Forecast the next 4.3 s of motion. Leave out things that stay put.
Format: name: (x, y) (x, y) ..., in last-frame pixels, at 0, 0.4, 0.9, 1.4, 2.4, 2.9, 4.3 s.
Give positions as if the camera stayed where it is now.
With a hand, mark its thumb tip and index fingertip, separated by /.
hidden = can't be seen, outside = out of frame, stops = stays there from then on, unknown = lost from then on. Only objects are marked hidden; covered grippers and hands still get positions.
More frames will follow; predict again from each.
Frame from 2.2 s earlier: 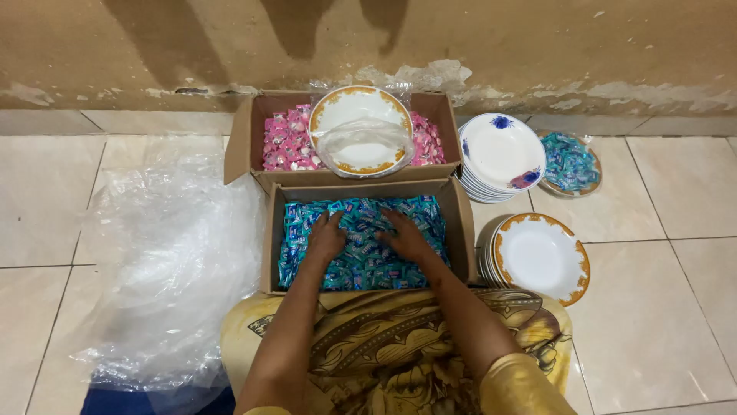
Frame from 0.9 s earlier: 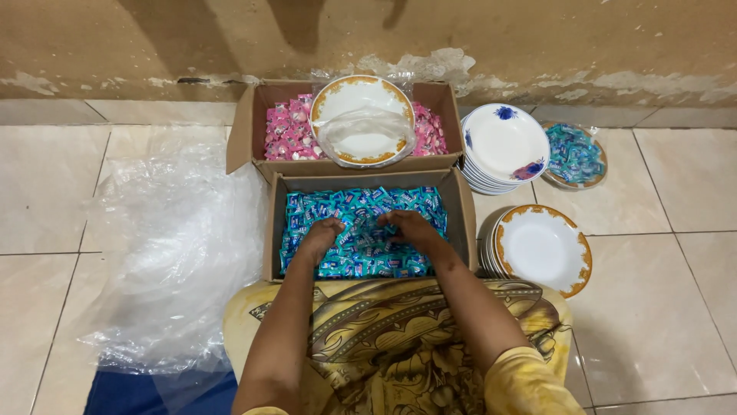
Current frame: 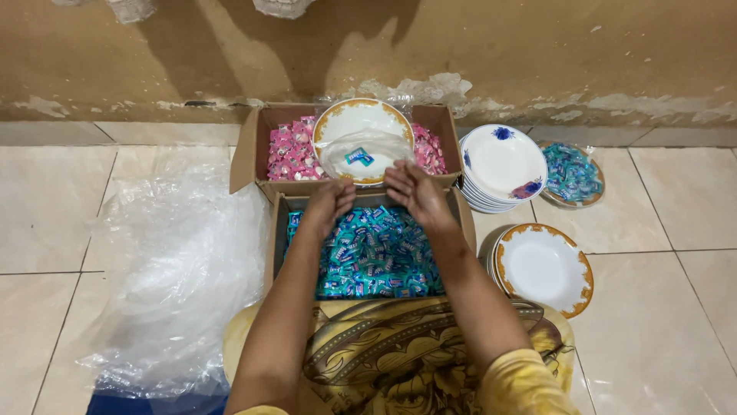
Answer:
left hand: (341, 184)/(350, 178) (362, 254)/(358, 236) (344, 236)/(340, 232) (325, 220)/(333, 217) (337, 221)/(339, 212) (341, 228)/(338, 227) (362, 255)/(359, 237)
right hand: (410, 164)/(396, 161) (381, 246)/(375, 236) (385, 221)/(388, 227) (396, 219)/(390, 214) (389, 219)/(384, 211) (381, 232)/(382, 230) (379, 248)/(377, 238)

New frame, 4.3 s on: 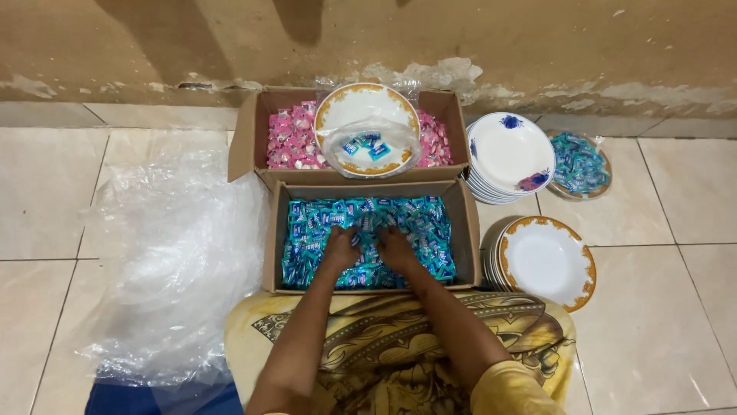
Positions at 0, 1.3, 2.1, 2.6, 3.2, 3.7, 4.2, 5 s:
handful of blue wrapped candies: hidden (324, 224) (347, 230) (340, 221) (358, 145) hidden hidden hidden
handful of blue wrapped candies: hidden (374, 227) (397, 222) (381, 234) (381, 145) hidden hidden hidden
left hand: (361, 248)/(358, 229) (315, 215)/(333, 213) (354, 233)/(350, 227) (333, 217)/(333, 209) (349, 127)/(341, 130) (355, 234)/(354, 216) (331, 221)/(335, 207) (336, 221)/(331, 209)
right hand: (379, 241)/(376, 231) (362, 230)/(373, 213) (409, 207)/(395, 204) (373, 232)/(372, 228) (405, 126)/(401, 134) (380, 235)/(384, 217) (406, 211)/(395, 213) (407, 210)/(400, 208)

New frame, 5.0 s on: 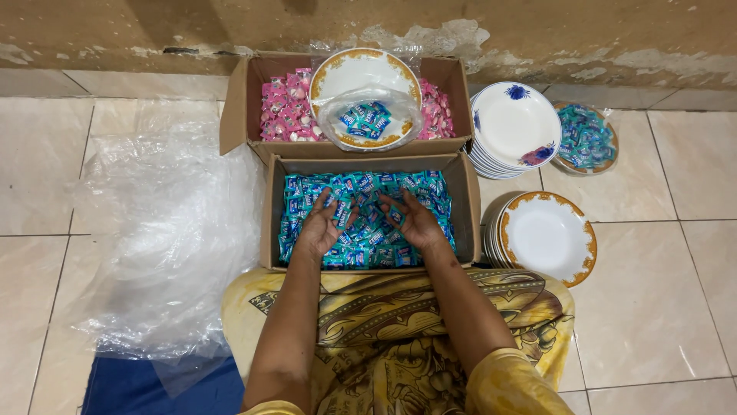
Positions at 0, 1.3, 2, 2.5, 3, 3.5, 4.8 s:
handful of blue wrapped candies: (341, 212) (347, 203) (349, 211) (350, 172) hidden hidden hidden
handful of blue wrapped candies: (396, 213) (406, 208) (410, 208) (415, 176) hidden hidden hidden
left hand: (333, 203)/(328, 190) (353, 206)/(356, 191) (351, 205)/(350, 195) (342, 159)/(349, 153) (337, 189)/(340, 178) (341, 200)/(348, 194) (333, 195)/(335, 180)
right hand: (407, 192)/(400, 189) (408, 206)/(400, 202) (409, 195)/(405, 196) (425, 159)/(408, 153) (402, 181)/(400, 176) (389, 197)/(389, 192) (408, 190)/(401, 179)

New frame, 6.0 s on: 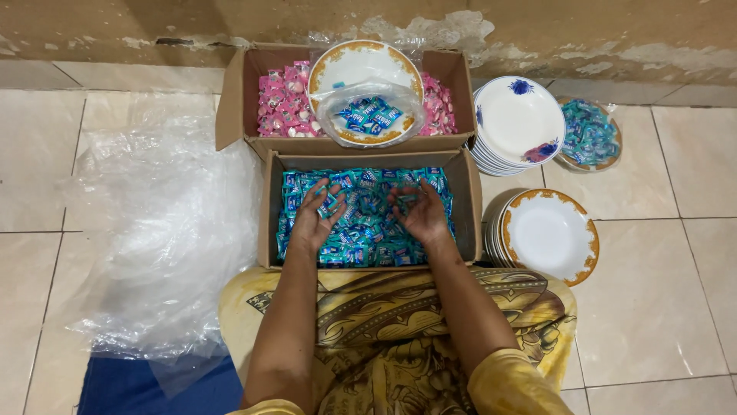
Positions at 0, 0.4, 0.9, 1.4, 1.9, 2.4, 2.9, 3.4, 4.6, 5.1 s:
handful of blue wrapped candies: hidden (378, 208) (405, 188) hidden hidden hidden hidden hidden hidden hidden
handful of blue wrapped candies: hidden hidden hidden hidden (342, 207) (342, 202) (328, 196) (324, 201) (333, 201) (343, 195)
handful of blue wrapped candies: hidden hidden hidden hidden (399, 205) (402, 198) (416, 200) (401, 209) (389, 208) (399, 195)
left hand: (326, 191)/(327, 182) (364, 210)/(353, 203) (339, 184)/(350, 178) (343, 167)/(347, 162) (343, 206)/(347, 194) (328, 194)/(336, 181) (335, 192)/(331, 180) (333, 193)/(334, 191) (328, 191)/(334, 185) (343, 188)/(344, 177)
right hand: (420, 180)/(404, 189) (365, 214)/(378, 198) (413, 177)/(402, 171) (411, 154)/(407, 148) (391, 204)/(393, 193) (431, 179)/(399, 182) (422, 180)/(415, 181) (395, 209)/(393, 204) (377, 209)/(380, 197) (402, 180)/(398, 183)

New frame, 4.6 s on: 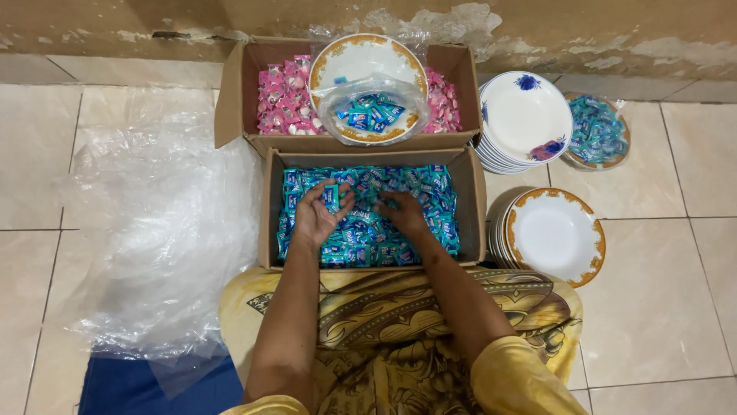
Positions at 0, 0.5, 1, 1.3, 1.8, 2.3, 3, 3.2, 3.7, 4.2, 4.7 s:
handful of blue wrapped candies: (388, 205) (398, 192) hidden hidden hidden hidden hidden hidden hidden hidden hidden
handful of blue wrapped candies: hidden hidden hidden hidden hidden hidden (328, 191) (318, 193) (329, 207) (321, 199) (338, 209)
handful of blue wrapped candies: hidden hidden hidden hidden hidden hidden (399, 193) (408, 189) (389, 205) (406, 190) (396, 204)
left hand: (326, 188)/(332, 182) (340, 185)/(342, 173) (340, 163)/(348, 158) (336, 200)/(342, 189) (330, 197)/(335, 189) (353, 206)/(358, 197) (321, 190)/(329, 181) (311, 184)/(318, 180) (343, 209)/(332, 204) (316, 183)/(326, 179) (352, 215)/(341, 209)
right hand: (375, 206)/(379, 194) (400, 177)/(397, 180) (358, 134)/(352, 125) (356, 108)/(360, 113) (365, 116)/(367, 119) (381, 208)/(371, 200) (434, 172)/(399, 177) (445, 172)/(409, 170) (378, 205)/(379, 196) (423, 173)/(405, 168) (389, 208)/(390, 197)

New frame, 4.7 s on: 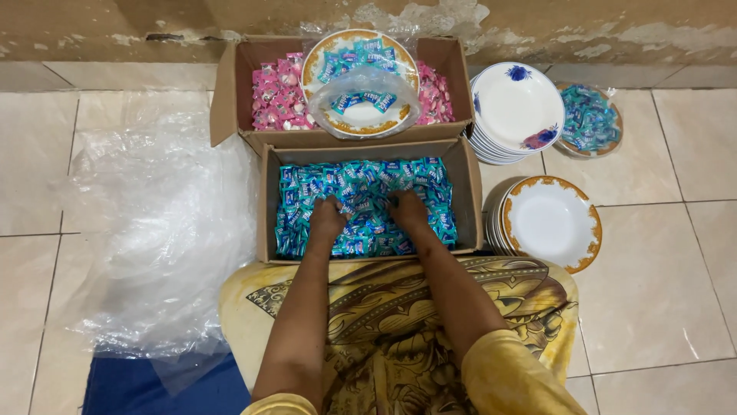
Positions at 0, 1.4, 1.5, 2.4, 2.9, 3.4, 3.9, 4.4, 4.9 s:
handful of blue wrapped candies: hidden hidden hidden (330, 185) (348, 212) (323, 199) (319, 201) (320, 196) (326, 198)
handful of blue wrapped candies: hidden hidden hidden (394, 180) (374, 204) (400, 188) (398, 194) (408, 192) (402, 201)
left hand: (351, 215)/(339, 208) (342, 186)/(339, 170) (355, 218)/(350, 193) (311, 180)/(319, 169) (359, 219)/(355, 209) (310, 178)/(323, 177) (305, 177)/(317, 173) (334, 192)/(329, 184) (329, 196)/(335, 190)
right hand: (387, 206)/(388, 195) (388, 186)/(389, 173) (375, 218)/(378, 193) (423, 168)/(400, 165) (369, 210)/(371, 195) (414, 175)/(390, 168) (396, 182)/(393, 174) (400, 186)/(399, 180) (396, 188)/(395, 185)

